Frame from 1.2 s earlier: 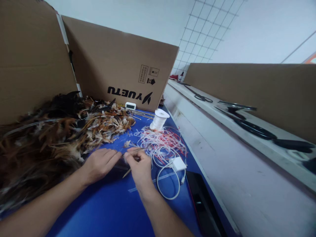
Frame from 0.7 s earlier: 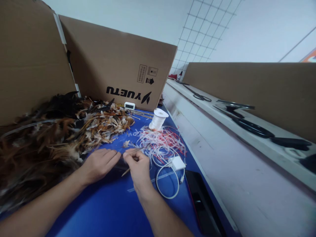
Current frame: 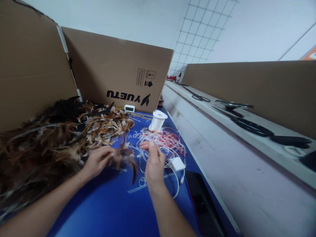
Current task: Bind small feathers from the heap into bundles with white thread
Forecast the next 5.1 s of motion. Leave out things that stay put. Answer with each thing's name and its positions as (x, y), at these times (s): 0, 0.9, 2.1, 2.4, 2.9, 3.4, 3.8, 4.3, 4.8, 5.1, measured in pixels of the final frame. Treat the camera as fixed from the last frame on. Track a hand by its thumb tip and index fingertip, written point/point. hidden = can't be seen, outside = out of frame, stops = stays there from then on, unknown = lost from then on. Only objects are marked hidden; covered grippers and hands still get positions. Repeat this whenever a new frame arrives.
small brown feather bundle: (122, 156) (99, 139) (102, 141) (104, 142) (105, 142) (106, 143) stops
short piece of white thread: hidden hidden hidden hidden hidden (152, 151) (155, 147) (155, 147) (157, 143) (148, 147)
left hand: (113, 153)/(113, 161) (106, 143)/(103, 150) (108, 144)/(106, 148) (109, 144)/(107, 149) (110, 145)/(107, 149) (110, 145)/(107, 150) (111, 145)/(107, 150) (111, 146)/(108, 150) (112, 147)/(108, 149) (113, 147)/(109, 153)
right hand: (151, 142)/(142, 149) (145, 141)/(143, 146) (146, 155)/(144, 157) (151, 148)/(149, 151) (166, 146)/(163, 141) (152, 150)/(154, 151) (155, 145)/(155, 148) (154, 145)/(156, 148) (157, 139)/(159, 143) (148, 142)/(150, 145)

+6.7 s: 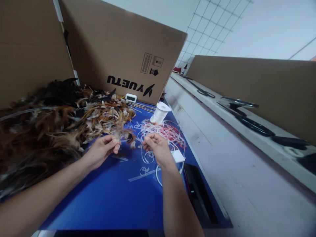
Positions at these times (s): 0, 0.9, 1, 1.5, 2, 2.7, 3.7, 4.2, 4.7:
small brown feather bundle: (124, 136) (118, 132) (119, 133) (125, 139) (125, 139) (123, 136) (124, 137) (127, 137) (133, 163)
short piece of white thread: (144, 140) (149, 138) (145, 138) (129, 150) (134, 145) (127, 145) (143, 138) (128, 143) (131, 151)
left hand: (120, 140)/(116, 145) (118, 138)/(117, 141) (118, 139)/(117, 142) (123, 145)/(121, 148) (122, 145)/(120, 147) (121, 143)/(118, 147) (119, 141)/(119, 145) (120, 141)/(118, 147) (123, 158)/(126, 164)
right hand: (144, 137)/(146, 140) (149, 140)/(148, 135) (146, 140)/(145, 135) (128, 146)/(127, 152) (134, 142)/(134, 146) (132, 144)/(130, 146) (146, 137)/(146, 140) (138, 144)/(138, 149) (134, 144)/(133, 146)

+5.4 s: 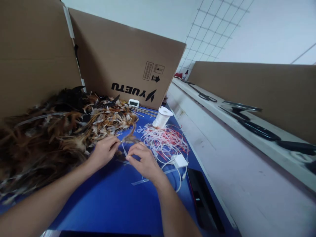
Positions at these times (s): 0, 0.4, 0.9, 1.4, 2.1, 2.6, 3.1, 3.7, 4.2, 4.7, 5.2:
small brown feather bundle: (128, 140) (135, 164) (130, 139) (127, 158) (132, 144) (133, 143) (132, 144) (134, 143) (130, 145) stops
short piece of white thread: (124, 149) (134, 154) (125, 150) (128, 153) (127, 151) (127, 151) (128, 153) (128, 152) (126, 154) stops
left hand: (120, 143)/(120, 147) (125, 160)/(129, 165) (122, 145)/(123, 149) (123, 154)/(123, 160) (126, 149)/(127, 155) (125, 150)/(124, 154) (126, 155)/(126, 158) (123, 150)/(126, 151) (126, 147)/(124, 150) (126, 145)/(123, 149) (125, 145)/(122, 148)
right hand: (128, 156)/(128, 159) (136, 148)/(137, 150) (128, 157)/(128, 160) (132, 152)/(132, 156) (130, 152)/(132, 154) (129, 151)/(131, 153) (130, 151)/(131, 153) (132, 151)/(135, 152) (127, 154)/(131, 155) (127, 155)/(131, 156) (128, 150)/(131, 153)

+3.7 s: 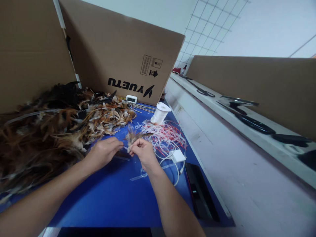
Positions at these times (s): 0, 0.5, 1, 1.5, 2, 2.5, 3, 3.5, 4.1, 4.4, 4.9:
small brown feather bundle: (131, 140) (128, 142) (126, 142) (127, 143) (128, 143) (130, 143) (130, 143) (131, 149) (130, 145) (128, 143) (126, 141)
left hand: (121, 146)/(124, 148) (124, 144)/(122, 147) (123, 142)/(120, 146) (122, 141)/(119, 145) (125, 145)/(120, 145) (128, 152)/(125, 155) (127, 156)/(125, 158) (126, 155)/(125, 159) (127, 154)/(125, 157) (127, 149)/(123, 151) (125, 147)/(122, 148)
right hand: (130, 147)/(133, 148) (125, 151)/(129, 151) (125, 151)/(129, 152) (126, 147)/(129, 149) (129, 147)/(125, 150) (127, 147)/(125, 151) (133, 148)/(123, 143) (133, 153)/(124, 148) (132, 150)/(127, 152) (132, 151)/(128, 151) (130, 153)/(126, 157)

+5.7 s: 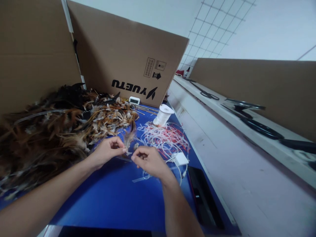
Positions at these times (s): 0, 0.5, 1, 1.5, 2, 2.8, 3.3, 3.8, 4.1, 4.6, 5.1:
right hand: (134, 156)/(134, 159) (127, 152)/(132, 149) (128, 151)/(133, 147) (128, 151)/(131, 147) (130, 147)/(131, 147) (130, 148)/(133, 147) (129, 149)/(129, 146) (130, 149)/(129, 146) (129, 150)/(129, 146) (128, 150)/(128, 147) (129, 150)/(127, 149)

